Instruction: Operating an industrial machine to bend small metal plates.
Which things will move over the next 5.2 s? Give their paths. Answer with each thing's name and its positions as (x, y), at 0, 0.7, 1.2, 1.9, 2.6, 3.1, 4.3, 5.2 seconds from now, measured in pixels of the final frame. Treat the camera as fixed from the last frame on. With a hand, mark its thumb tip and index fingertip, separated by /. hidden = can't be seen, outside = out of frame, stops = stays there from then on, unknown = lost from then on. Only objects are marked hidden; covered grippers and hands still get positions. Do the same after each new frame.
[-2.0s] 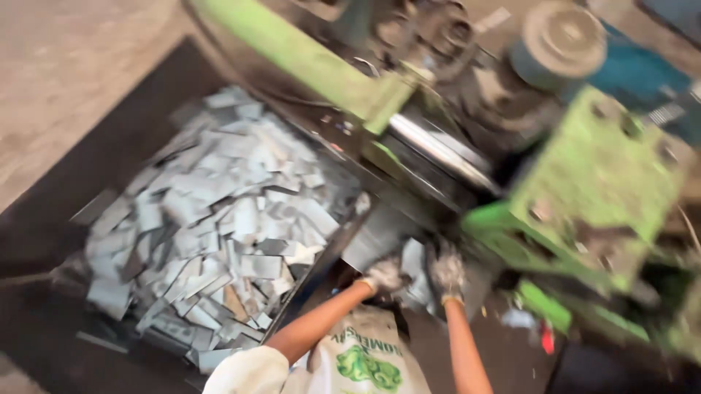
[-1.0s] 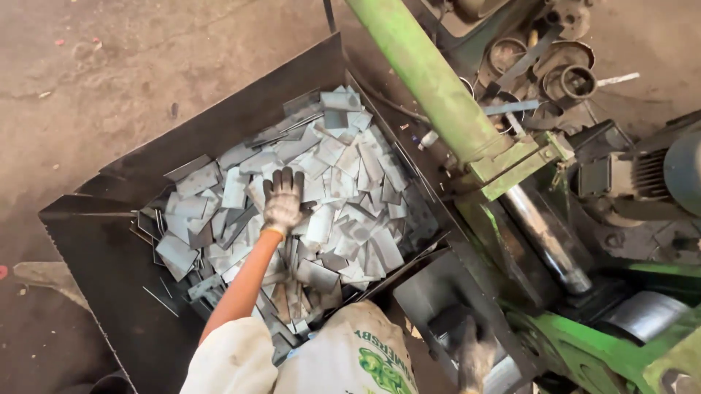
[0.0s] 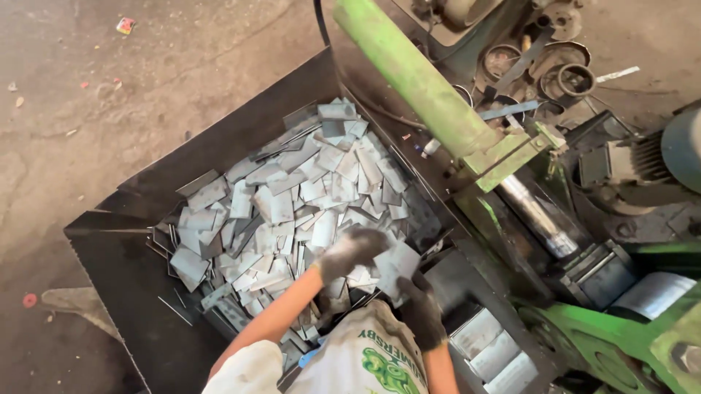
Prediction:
grey rectangular metal plate: hidden (595, 222) (595, 222) (595, 222) (571, 198) (558, 197) (476, 326) (476, 326)
grey rectangular metal plate: hidden (317, 199) (397, 251) (417, 271) (398, 272) (412, 283) (515, 215) (535, 205)
grey rectangular metal plate: (396, 266) (437, 282) (469, 286) hidden hidden hidden hidden (397, 287)
grey rectangular metal plate: hidden (423, 279) (455, 271) hidden hidden hidden hidden hidden
left hand: (375, 240)/(376, 230) (305, 199)/(304, 189) (390, 233)/(414, 230) (411, 244)/(438, 262) (401, 259)/(413, 267) (417, 269)/(430, 276) (504, 211)/(529, 200) (402, 268)/(409, 273)
right hand: (403, 280)/(400, 267) (429, 302)/(431, 289) (467, 296)/(470, 278) (520, 230)/(538, 224) (533, 209)/(554, 214) (518, 205)/(560, 201) (490, 346)/(495, 339) (578, 233)/(596, 234)

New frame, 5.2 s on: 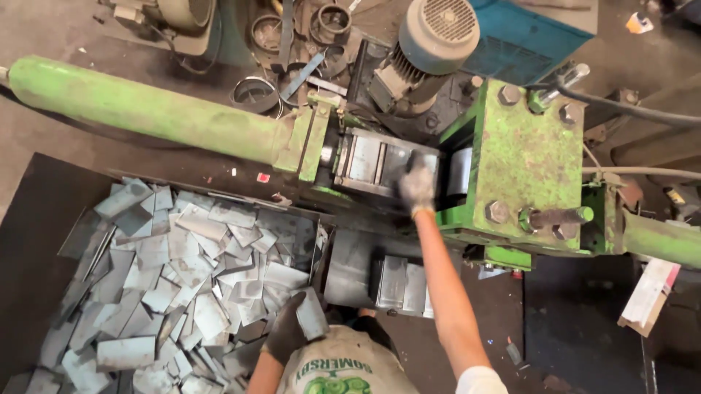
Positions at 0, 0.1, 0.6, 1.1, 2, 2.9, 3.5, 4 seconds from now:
grey rectangular metal plate: (395, 166) (395, 163) (402, 214) (414, 282) stops
grey rectangular metal plate: (426, 169) (426, 169) (426, 169) (426, 169) (426, 169) (445, 286) (435, 284) (435, 284)
grey rectangular metal plate: (311, 314) (311, 307) (316, 294) (358, 230) (395, 165) (409, 174) stops
grey rectangular metal plate: hidden hidden hidden hidden (315, 304) (317, 291) (422, 176) (434, 177)
left hand: (303, 296)/(313, 292) (309, 302)/(312, 290) (307, 279)/(320, 279) (348, 232)/(357, 212) (311, 299)/(316, 286) (310, 291)/(317, 276) (431, 154)/(426, 157) (390, 206)/(387, 199)
right hand: (400, 164)/(412, 154) (383, 169)/(401, 157) (421, 224)/(421, 203) (420, 293)/(433, 277) (382, 182)/(389, 173) (450, 282)/(456, 274) (464, 323)/(467, 309) (481, 315)/(478, 307)

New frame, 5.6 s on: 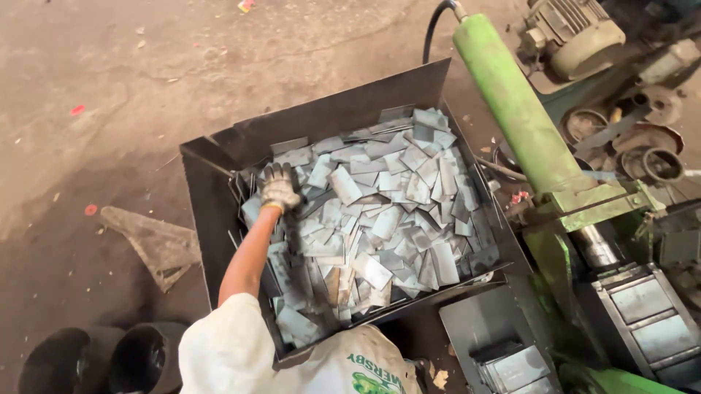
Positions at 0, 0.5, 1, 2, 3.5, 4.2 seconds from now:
grey rectangular metal plate: (685, 375) hidden hidden hidden outside outside
handful of grey metal plates: hidden (289, 167) (329, 202) outside outside outside
left hand: (298, 195)/(288, 166) (285, 171)/(290, 157) (322, 191)/(325, 191) (501, 381)/outside outside outside

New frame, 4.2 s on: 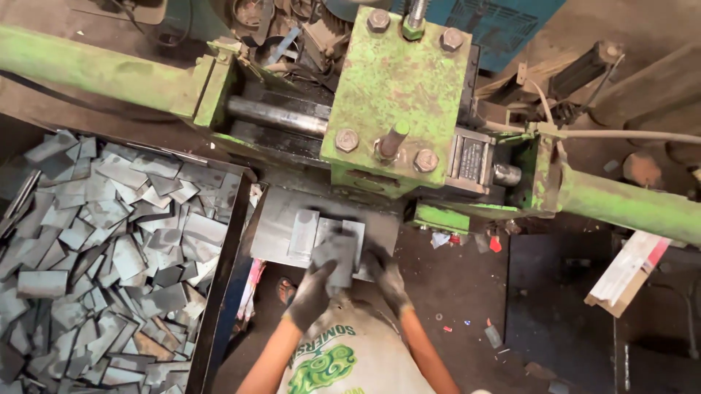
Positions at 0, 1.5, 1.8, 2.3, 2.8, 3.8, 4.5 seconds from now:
grey rectangular metal plate: hidden hidden hidden hidden hidden (463, 157) (309, 215)
grey rectangular metal plate: hidden hidden (459, 207) (326, 240) (331, 238) stops
handful of grey metal plates: (334, 260) (297, 273) (284, 285) (283, 283) (350, 258) (297, 271) (272, 302)
left hand: (329, 265)/(331, 254) (293, 276)/(300, 264) (277, 290)/(292, 279) (273, 281)/(283, 270) (351, 258)/(357, 245) (296, 267)/(301, 253) (264, 300)/(273, 294)
right hand: (368, 255)/(372, 245) (465, 169)/(473, 151) (471, 207)/(460, 199) (335, 242)/(337, 235) (418, 233)/(426, 215) (447, 152)/(444, 150) (309, 221)/(315, 190)

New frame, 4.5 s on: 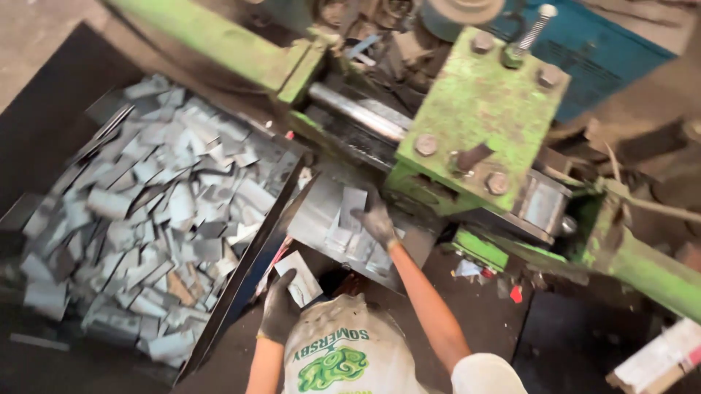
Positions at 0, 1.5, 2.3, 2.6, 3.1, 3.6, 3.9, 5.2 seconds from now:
grey rectangular metal plate: (353, 208) (352, 224) (352, 224) (352, 224) (352, 224) (352, 224) hidden hidden
left hand: (292, 273)/(301, 271) (334, 271)/(342, 268) (348, 265)/(357, 263) (354, 261)/(364, 260) (342, 257)/(351, 258) (329, 252)/(339, 250) (306, 241)/(316, 240) (36, 276)/(28, 280)
right hand: (352, 213)/(364, 186) (500, 205)/(511, 195) (468, 221)/(486, 204) (486, 198)/(503, 174) (444, 252)/(458, 245) (461, 272)/(461, 265) (392, 233)/(391, 228) (337, 237)/(342, 231)

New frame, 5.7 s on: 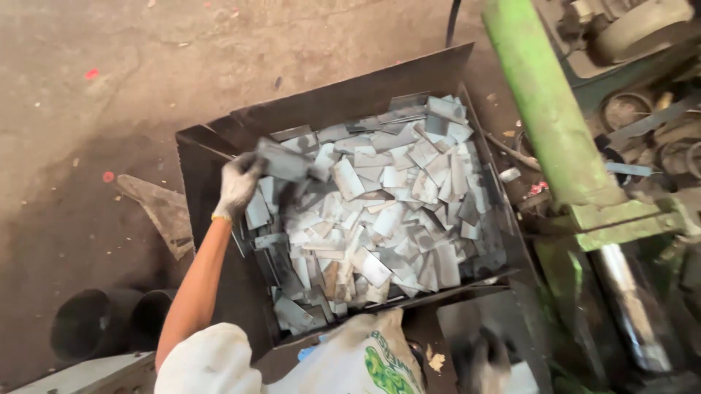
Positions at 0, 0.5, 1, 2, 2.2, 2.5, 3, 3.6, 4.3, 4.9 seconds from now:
grey rectangular metal plate: (566, 335) (566, 335) (566, 335) (566, 335) (566, 335) (566, 335) (566, 335) (626, 359) outside hidden
grey rectangular metal plate: hidden hidden hidden (542, 382) (526, 384) stops
handful of grey metal plates: (287, 161) (478, 310) (489, 318) (450, 286) (525, 302) (651, 302) (513, 309) (470, 292) (514, 347) (489, 290)
grey rectangular metal plate: hidden hidden hidden hidden hidden hidden (680, 312) (653, 292) stops
left hand: (266, 164)/(265, 159) (464, 296)/(475, 272) (495, 288)/(512, 310) (462, 276)/(467, 274) (520, 299)/(537, 286) (668, 304)/(671, 292) (532, 291)/(533, 311) (479, 270)/(487, 291) (533, 328)/(537, 334) (503, 275)/(490, 266)
right hand: (482, 337)/(478, 330) (485, 327)/(490, 304) (501, 358)/(501, 343) outside/(567, 390) outside outside (618, 302)/(645, 302) (640, 380)/(674, 368) (530, 384)/(526, 367) (663, 366)/(683, 369)

